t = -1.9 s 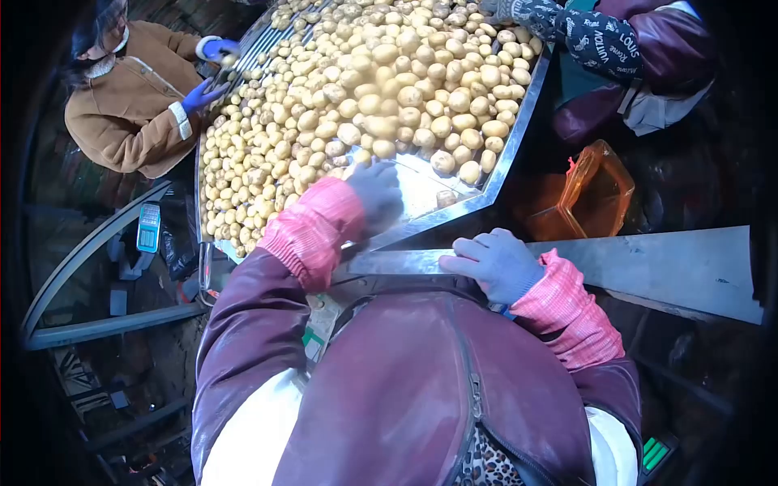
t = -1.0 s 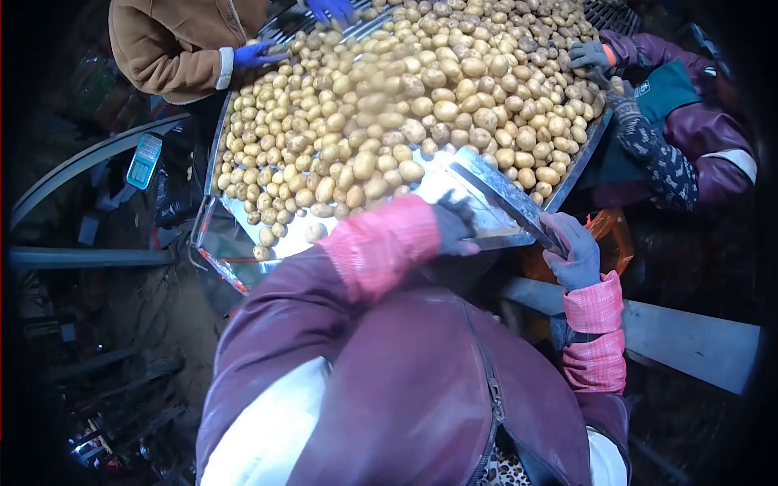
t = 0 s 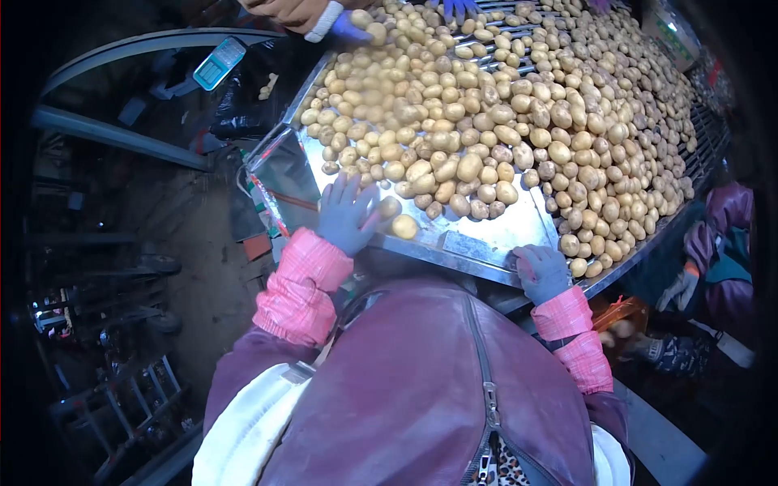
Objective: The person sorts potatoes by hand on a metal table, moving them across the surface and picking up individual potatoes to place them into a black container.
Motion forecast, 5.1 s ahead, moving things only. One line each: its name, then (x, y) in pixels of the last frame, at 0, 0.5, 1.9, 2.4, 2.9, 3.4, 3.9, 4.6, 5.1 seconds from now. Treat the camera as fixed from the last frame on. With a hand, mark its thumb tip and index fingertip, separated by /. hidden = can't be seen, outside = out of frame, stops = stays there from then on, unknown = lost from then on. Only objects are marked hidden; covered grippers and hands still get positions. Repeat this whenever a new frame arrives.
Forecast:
handful of three potatoes: hidden hidden hidden hidden hidden hidden (489, 168) (431, 211) (463, 200)
yellow potato: hidden hidden (541, 241) (566, 243) (538, 228) hidden hidden hidden hidden
left hand: (375, 214)/(374, 188) (363, 187)/(365, 163) (472, 245)/(472, 242) (458, 258)/(457, 243) (415, 217)/(424, 206) (396, 204)/(400, 168) (415, 195)/(424, 175) (407, 234)/(404, 213) (438, 178)/(429, 166)
right hand: (523, 264)/(517, 251) (467, 184)/(463, 158) (536, 247)/(551, 231) (560, 246)/(571, 233) (531, 229)/(536, 218) (461, 180)/(452, 162) (490, 169)/(484, 154) (427, 223)/(429, 198) (467, 188)/(453, 177)

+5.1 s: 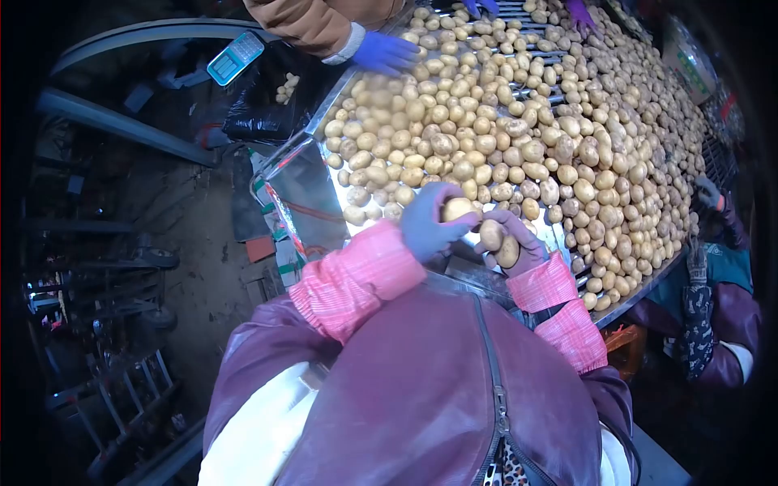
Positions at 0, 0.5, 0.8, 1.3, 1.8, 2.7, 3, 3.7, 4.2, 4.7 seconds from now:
handful of three potatoes: (498, 243) (501, 239) (521, 226) (530, 214) (533, 214) (546, 220) (549, 226) (569, 309) (574, 344) (575, 356)
yellow potato: hidden hidden hidden hidden hidden hidden hidden (450, 170) (522, 251) (545, 268)
yellow potato: hidden hidden hidden hidden hidden hidden hidden (436, 199) (494, 281) (522, 295)
left hand: (478, 220)/(466, 203) (479, 221)/(481, 181) (420, 217)/(417, 182) (374, 152)/(380, 137) (396, 147)/(393, 133) (412, 135)/(408, 117) (404, 166)/(407, 140) (441, 149)/(469, 150) (530, 257)/(535, 230) (528, 227)/(561, 251)
right hand: (504, 232)/(490, 218) (508, 224)/(486, 212) (533, 206)/(506, 198) (550, 193)/(517, 195) (552, 193)/(521, 199) (561, 205)/(542, 196) (564, 211)/(542, 201) (590, 298)/(572, 280) (595, 337)/(581, 318) (594, 347)/(581, 334)

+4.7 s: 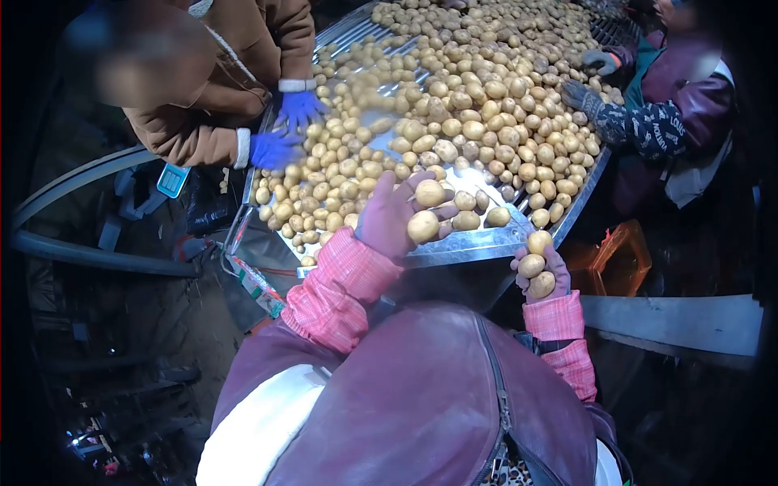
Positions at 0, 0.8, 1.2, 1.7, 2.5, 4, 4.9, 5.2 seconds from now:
handful of three potatoes: (537, 264) (541, 265) (535, 259) (536, 254) (532, 258) (533, 263) (535, 271) (549, 292)
yellow potato: (428, 193) (358, 155) (310, 149) (292, 145) (220, 80) hidden hidden hidden
yellow potato: hidden hidden hidden hidden hidden (409, 214) (485, 238) hidden
left hand: (386, 169)/(438, 174) (376, 161)/(355, 137) (326, 152)/(294, 135) (305, 142)/(274, 134) (277, 136)/(272, 132) (421, 225)/(420, 226) (462, 201)/(495, 221) (523, 250)/(527, 257)
right hand: (551, 244)/(531, 241) (556, 243)/(536, 239) (552, 237)/(531, 233) (552, 232)/(532, 227) (550, 238)/(530, 233) (549, 242)/(527, 236) (552, 253)/(529, 244) (563, 281)/(548, 270)

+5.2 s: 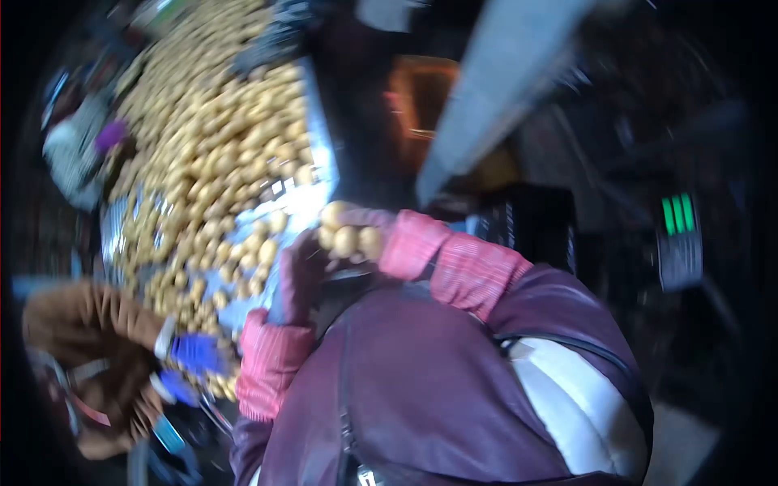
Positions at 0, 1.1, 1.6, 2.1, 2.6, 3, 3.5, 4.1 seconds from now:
left hand: (283, 248)/(312, 230) (323, 297)/(322, 285) (249, 344)/(252, 336) (230, 307)/(226, 296) (254, 226)/(256, 225) (244, 238)/(245, 232) (265, 252)/(249, 233) (295, 208)/(270, 184)
right hand: (342, 216)/(327, 223) (437, 216)/(432, 216) (260, 264)/(246, 251) (257, 270)/(242, 252) (278, 275)/(273, 270) (267, 276)/(263, 274) (274, 231)/(265, 220) (307, 176)/(292, 169)

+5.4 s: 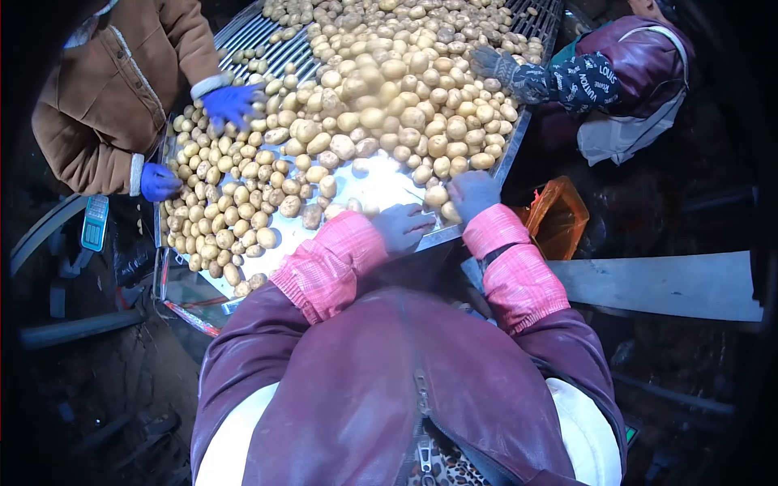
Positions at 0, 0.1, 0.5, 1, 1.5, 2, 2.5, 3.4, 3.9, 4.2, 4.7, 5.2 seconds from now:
handful of yellow potatoes: hidden hidden hidden hidden hidden hidden (263, 231) (287, 251) (256, 243) (257, 261) (256, 243) (248, 234)
left hand: (416, 242)/(429, 228) (415, 242)/(428, 225) (363, 228)/(366, 210) (296, 248)/(285, 225) (232, 219)/(226, 211) (238, 215)/(230, 202) (256, 214)/(270, 211) (298, 233)/(304, 229) (255, 227)/(261, 217) (254, 241)/(264, 232) (250, 220)/(261, 208) (229, 213)/(255, 207)
right hand: (451, 194)/(456, 191) (457, 176)/(464, 174) (448, 174)/(449, 158) (447, 190)/(435, 170) (410, 178)/(409, 161) (350, 236)/(347, 209) (441, 205)/(434, 195) (465, 271)/(462, 256) (369, 221)/(367, 188) (305, 218)/(292, 197) (293, 158)/(279, 148) (295, 139)/(283, 131)

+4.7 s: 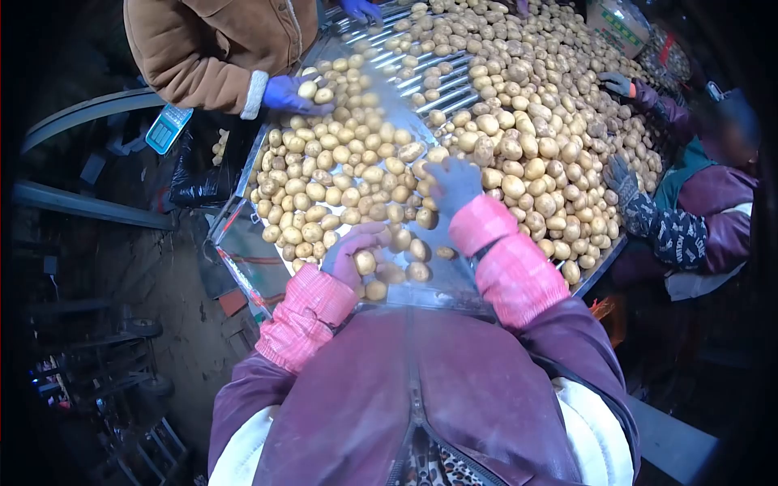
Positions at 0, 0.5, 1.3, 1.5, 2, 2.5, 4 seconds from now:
handful of yellow potatoes: (363, 261) (357, 246) (362, 253) (362, 262) (363, 267) (374, 275) (390, 277)
left hand: (369, 238)/(381, 227) (346, 216)/(373, 220) (364, 226)/(386, 216) (370, 241)/(385, 226) (367, 244)/(386, 231) (370, 249)/(391, 240) (388, 253)/(415, 254)
right hand: (430, 191)/(420, 174) (433, 166)/(424, 152) (394, 213)/(388, 194) (458, 217)/(455, 192) (469, 194)/(467, 176) (440, 209)/(436, 188) (550, 329)/(541, 312)

